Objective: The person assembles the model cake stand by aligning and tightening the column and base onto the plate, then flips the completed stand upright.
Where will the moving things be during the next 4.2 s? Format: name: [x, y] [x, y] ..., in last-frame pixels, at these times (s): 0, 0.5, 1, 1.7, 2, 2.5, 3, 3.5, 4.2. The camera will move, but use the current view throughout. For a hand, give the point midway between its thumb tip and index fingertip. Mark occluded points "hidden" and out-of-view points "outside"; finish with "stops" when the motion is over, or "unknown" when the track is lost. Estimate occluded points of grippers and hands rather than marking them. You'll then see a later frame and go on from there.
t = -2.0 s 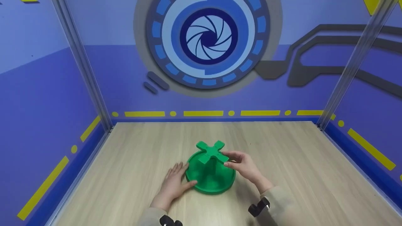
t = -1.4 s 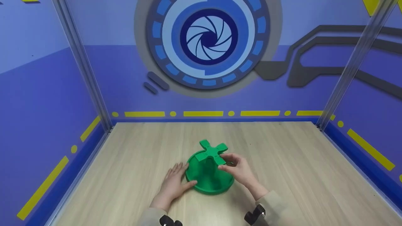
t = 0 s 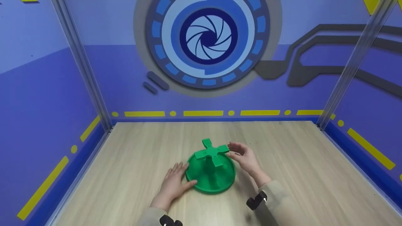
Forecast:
right hand: [230, 150] [227, 150] [228, 154] [226, 157] [225, 159] [222, 161] [218, 164] [216, 165] [228, 153]

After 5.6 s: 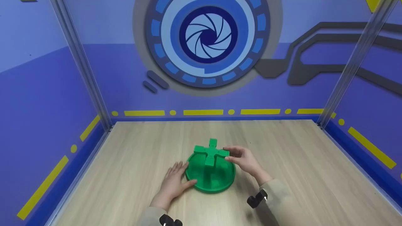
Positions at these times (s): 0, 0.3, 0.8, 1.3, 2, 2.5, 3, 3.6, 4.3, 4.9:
right hand: [226, 155] [225, 157] [223, 159] [221, 160] [216, 163] [217, 163] [229, 150] [227, 150] [226, 156] [224, 160]

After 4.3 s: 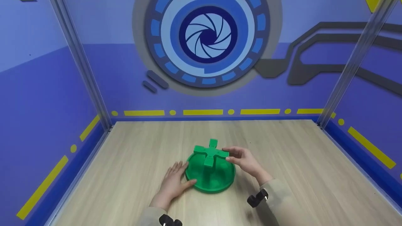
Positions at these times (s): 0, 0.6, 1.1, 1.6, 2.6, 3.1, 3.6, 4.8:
right hand: [226, 156] [224, 160] [221, 161] [217, 164] [225, 155] [228, 149] [227, 151] [223, 160]

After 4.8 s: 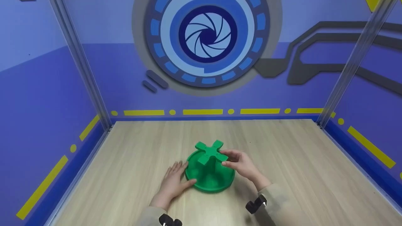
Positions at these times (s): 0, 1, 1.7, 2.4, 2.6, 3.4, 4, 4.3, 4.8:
right hand: [223, 159] [216, 163] [218, 162] [227, 149] [227, 150] [226, 156] stops

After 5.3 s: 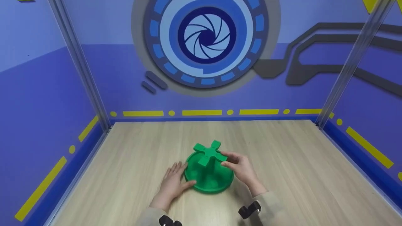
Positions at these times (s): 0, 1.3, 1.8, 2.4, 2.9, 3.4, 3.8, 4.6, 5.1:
green cross-shaped base with column: [210, 153] [210, 152] [210, 152] [209, 148] [209, 140] [208, 134] [209, 133] hidden hidden
green round plate: [209, 175] [209, 175] [209, 174] [208, 171] [208, 167] [210, 162] [211, 156] stops
right hand: [223, 159] [232, 175] [230, 175] [230, 172] [231, 168] [235, 160] [238, 155] [239, 153] [239, 157]

